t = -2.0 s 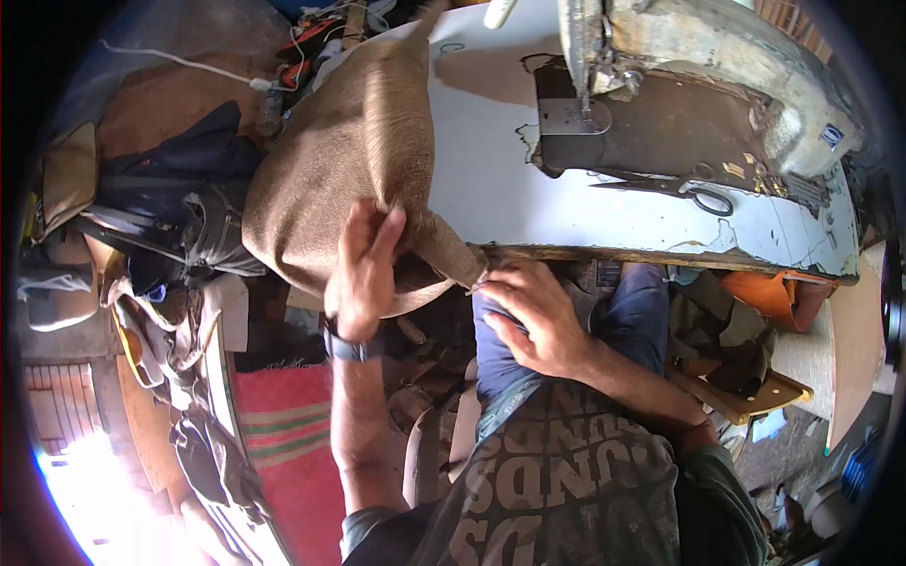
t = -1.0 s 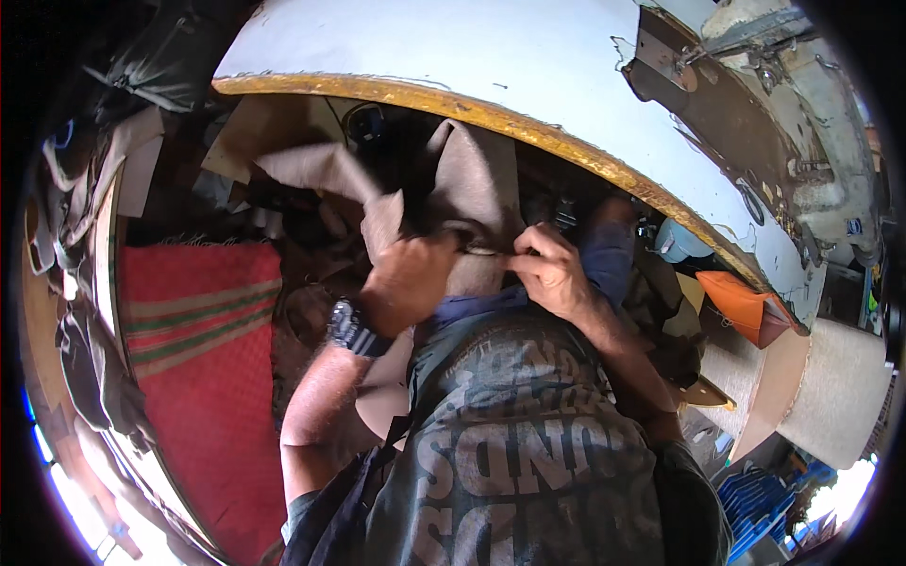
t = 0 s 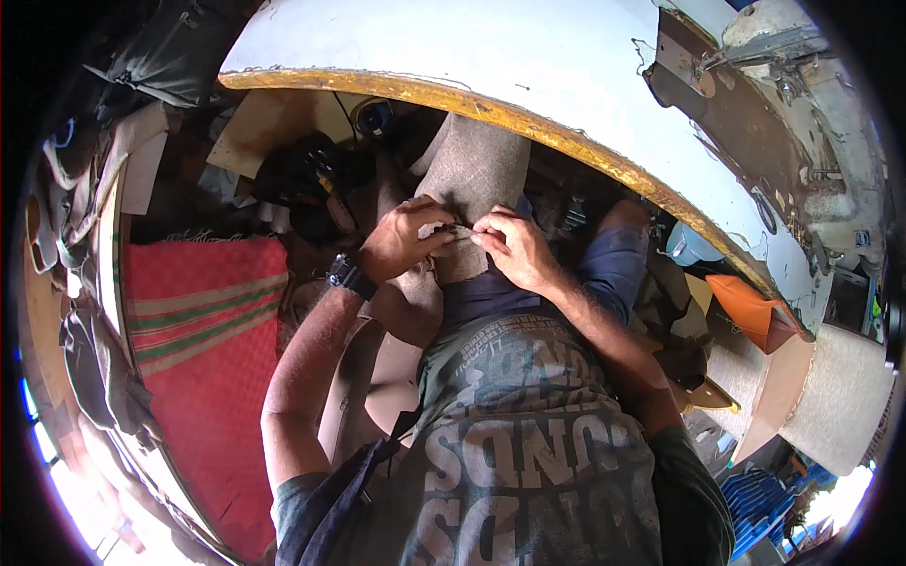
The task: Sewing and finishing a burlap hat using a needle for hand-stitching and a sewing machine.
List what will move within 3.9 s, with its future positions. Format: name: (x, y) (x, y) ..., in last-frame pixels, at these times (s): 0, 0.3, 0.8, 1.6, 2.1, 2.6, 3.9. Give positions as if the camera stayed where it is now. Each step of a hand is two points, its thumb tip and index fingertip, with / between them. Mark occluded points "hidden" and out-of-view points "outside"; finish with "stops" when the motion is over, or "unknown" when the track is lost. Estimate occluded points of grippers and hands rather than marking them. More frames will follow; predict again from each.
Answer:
brown burlap fabric piece: (460, 212) (453, 226) (449, 226) (421, 243) (456, 314) (400, 311) (565, 90)
left hand: (447, 238)/(449, 219) (434, 218)/(432, 218) (432, 219)/(439, 204) (411, 211)/(413, 199) (449, 249)/(461, 237) (311, 224)/(323, 206) (672, 82)/(670, 70)
right hand: (476, 239)/(480, 236) (471, 236)/(481, 220) (469, 232)/(469, 224) (449, 246)/(469, 198) (496, 264)/(505, 257) (373, 249)/(367, 237) (688, 152)/(684, 119)

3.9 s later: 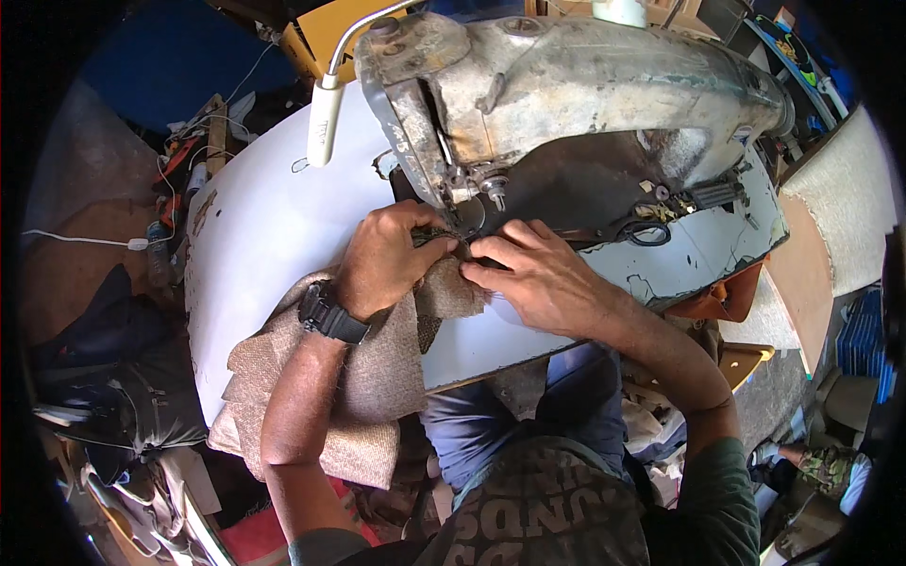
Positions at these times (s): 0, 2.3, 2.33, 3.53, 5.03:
brown burlap fabric piece: (375, 361) (336, 335) (335, 336) (324, 347) (351, 356)
left hand: (446, 244)/(439, 229) (434, 264)/(452, 241) (429, 264)/(452, 244) (436, 267)/(453, 242) (426, 218)/(425, 208)
right hand: (505, 287)/(477, 270) (489, 257)/(485, 253) (492, 254)/(486, 253) (746, 52)/(740, 62) (451, 284)/(449, 271)

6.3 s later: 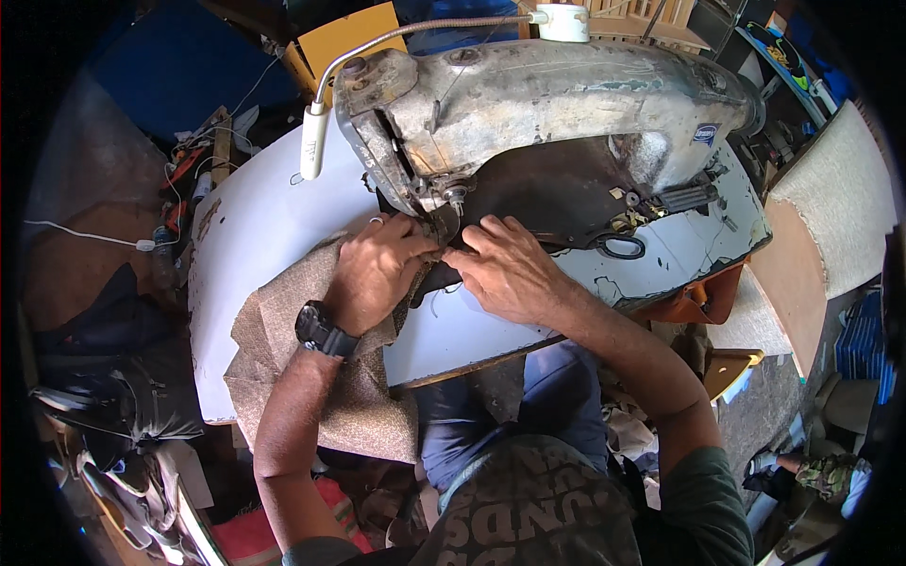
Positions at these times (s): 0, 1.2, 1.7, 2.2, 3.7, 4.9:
brown burlap fabric piece: (337, 354) (330, 356) (325, 359) (302, 379) (305, 407) (324, 405)
black-handled scissors: (587, 243) (587, 243) (587, 243) (587, 243) (587, 243) (520, 297)
left hand: (419, 260)/(427, 244) (409, 252)/(423, 242) (357, 250)/(374, 238) (344, 307)/(357, 291) (343, 340)/(350, 329) (312, 324)/(310, 321)
right hand: (467, 275)/(458, 260) (507, 289)/(498, 265) (728, 64)/(722, 56) (730, 66)/(716, 71) (749, 96)/(729, 94) (558, 320)/(538, 282)

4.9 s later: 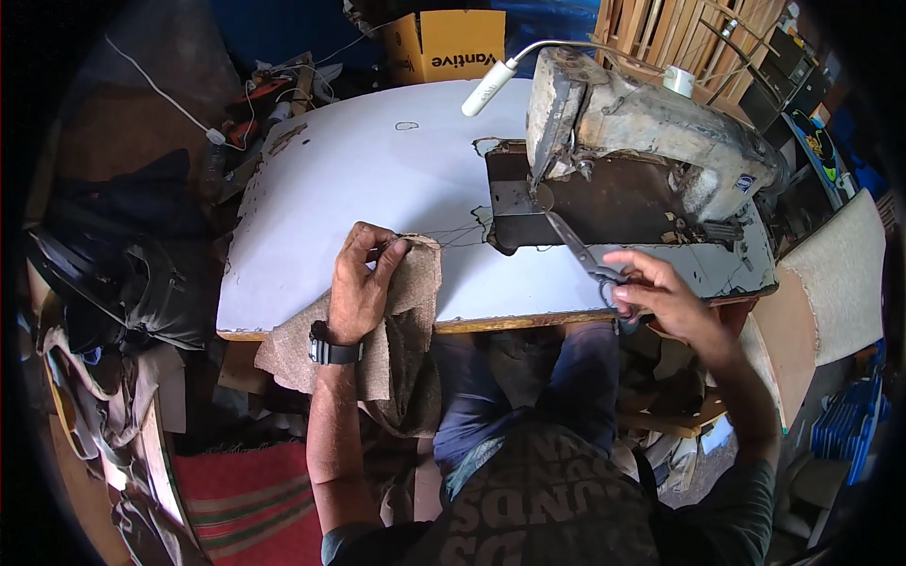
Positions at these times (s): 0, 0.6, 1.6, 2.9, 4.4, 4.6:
brown burlap fabric piece: (382, 333) (378, 333) (289, 432) (478, 373) (389, 397) (407, 388)
black-handled scissors: (595, 269) (537, 319) (652, 245) (647, 256) stops
left hand: (402, 246)/(395, 246) (396, 245)/(393, 248) (163, 461)/(140, 446) (443, 421)/(444, 423) (358, 429)/(336, 398) (397, 432)/(393, 427)
right hand: (619, 296)/(605, 264) (595, 329)/(524, 343) (673, 271)/(661, 242) (503, 371)/(501, 346) (429, 360)/(401, 346) (437, 362)/(405, 354)

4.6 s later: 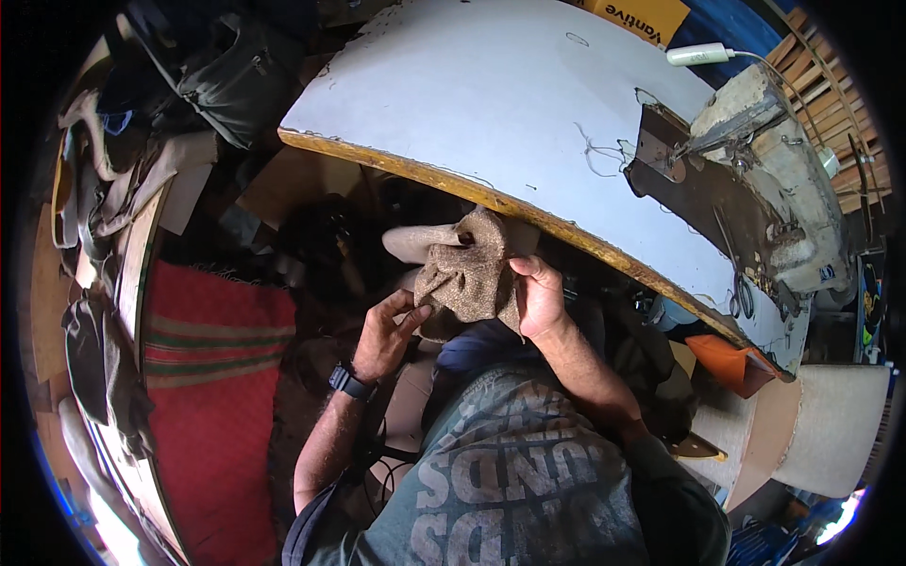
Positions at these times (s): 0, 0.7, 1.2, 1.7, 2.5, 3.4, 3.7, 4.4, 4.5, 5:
brown burlap fabric piece: (464, 272) (449, 252) (414, 225) (399, 225) (328, 273) (330, 304) (323, 294) (317, 287) (316, 286) (334, 286)
left hand: (425, 315)/(421, 309) (381, 323)/(376, 318) (498, 331)/(493, 323) (477, 321)/(479, 300) (369, 299)/(347, 269) (358, 293)/(335, 270) (361, 285)/(332, 257) (342, 283)/(320, 257) (345, 279)/(325, 252) (321, 288)/(327, 261)
right hand: (518, 259)/(484, 236) (454, 314)/(437, 270) (395, 238)/(381, 186) (371, 259)/(353, 213) (405, 337)/(396, 320) (411, 335)/(395, 327) (429, 334)/(422, 316) (382, 352)/(377, 303) (381, 349)/(381, 311) (456, 283)/(449, 277)

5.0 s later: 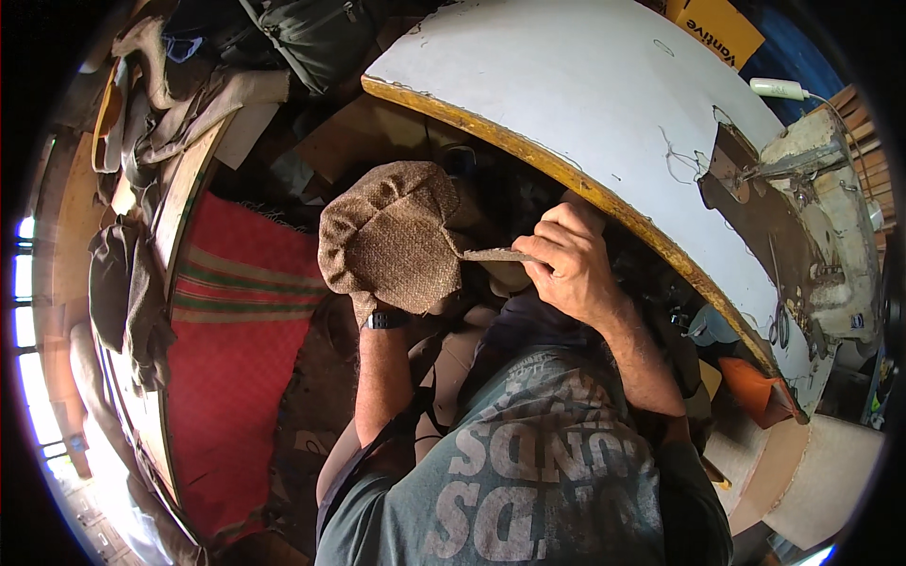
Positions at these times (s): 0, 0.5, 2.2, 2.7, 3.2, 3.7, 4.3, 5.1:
brown burlap fabric piece: (396, 241) (400, 241) (402, 243) (405, 241) (409, 243) (429, 255) (443, 252) (435, 236)
left hand: (378, 242)/(387, 217) (376, 246)/(380, 220) (368, 214)/(358, 190) (347, 216)/(353, 193) (383, 226)/(383, 208) (423, 221)/(420, 198) (437, 226)/(439, 194) (425, 230)/(426, 209)
right hand: (527, 257)/(523, 249) (556, 251)/(543, 239) (590, 245)/(585, 238) (488, 369)/(478, 347) (477, 287)/(484, 279) (483, 237)/(490, 211) (490, 223)/(495, 205) (484, 215)/(489, 199)

